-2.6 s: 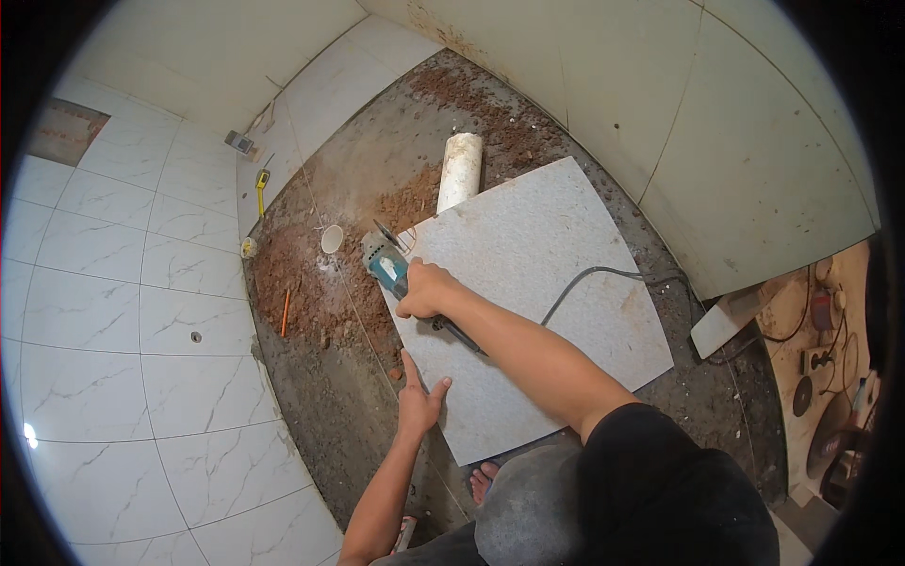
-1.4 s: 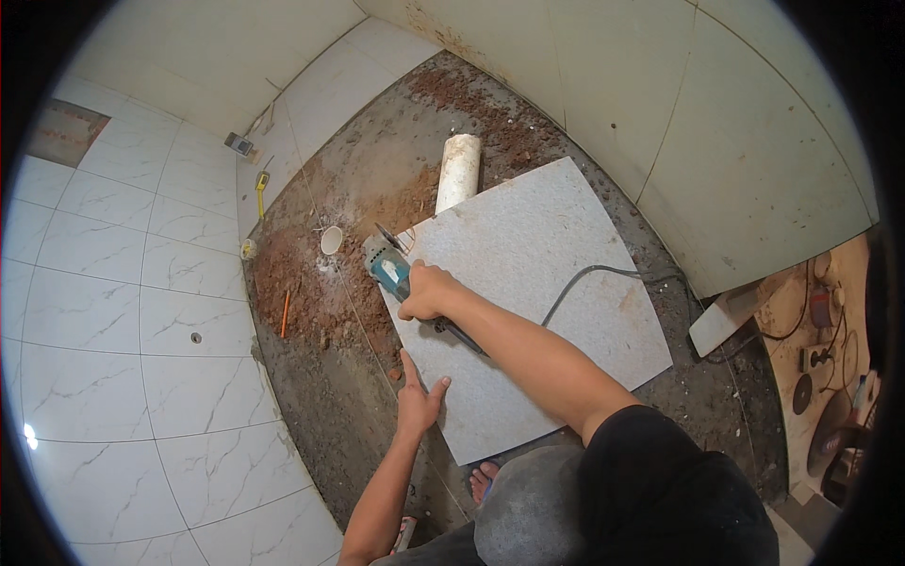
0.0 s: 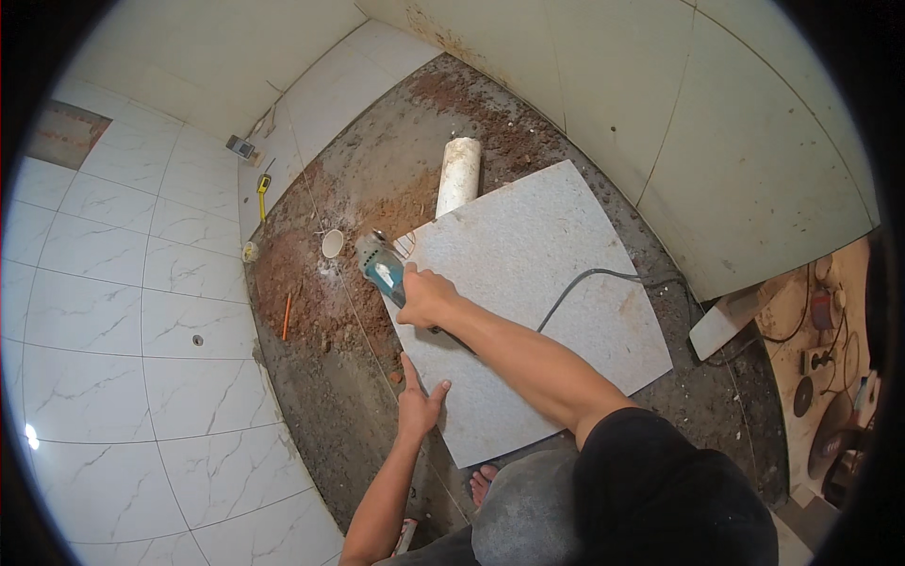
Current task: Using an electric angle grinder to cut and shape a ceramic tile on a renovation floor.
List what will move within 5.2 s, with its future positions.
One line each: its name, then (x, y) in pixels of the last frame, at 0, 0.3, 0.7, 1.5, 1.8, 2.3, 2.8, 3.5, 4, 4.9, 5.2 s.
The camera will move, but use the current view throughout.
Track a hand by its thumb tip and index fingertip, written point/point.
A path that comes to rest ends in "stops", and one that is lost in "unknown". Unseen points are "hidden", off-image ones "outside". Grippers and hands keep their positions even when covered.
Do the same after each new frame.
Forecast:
teal corded angle grinder: (386, 275) (369, 284) (373, 281) (371, 275) (371, 277) (368, 272) (369, 274) (370, 273) (374, 278) stops
right hand: (405, 318)/(417, 277) (390, 323)/(399, 284) (394, 320)/(402, 287) (379, 316)/(399, 279) (379, 321)/(401, 284) (376, 315)/(396, 278) (377, 320)/(399, 278) (375, 319)/(398, 280) (380, 324)/(403, 284) stops

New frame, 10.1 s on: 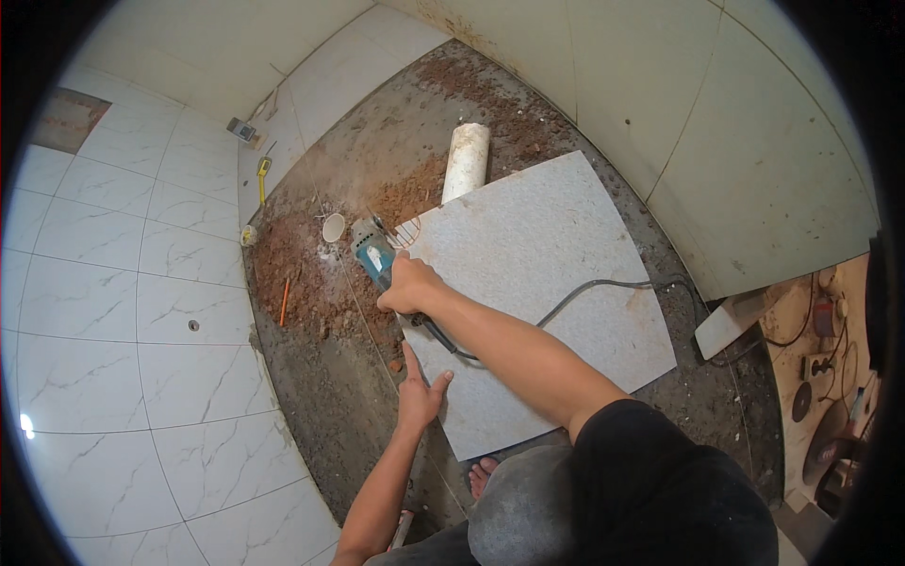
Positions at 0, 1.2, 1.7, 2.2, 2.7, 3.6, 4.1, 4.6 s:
right hand: (384, 306)/(407, 268) (388, 305)/(409, 266) (394, 312)/(415, 274) (391, 309)/(413, 271) (398, 313)/(417, 275) (398, 314)/(417, 276) (401, 307)/(412, 269) (409, 300)/(425, 264)

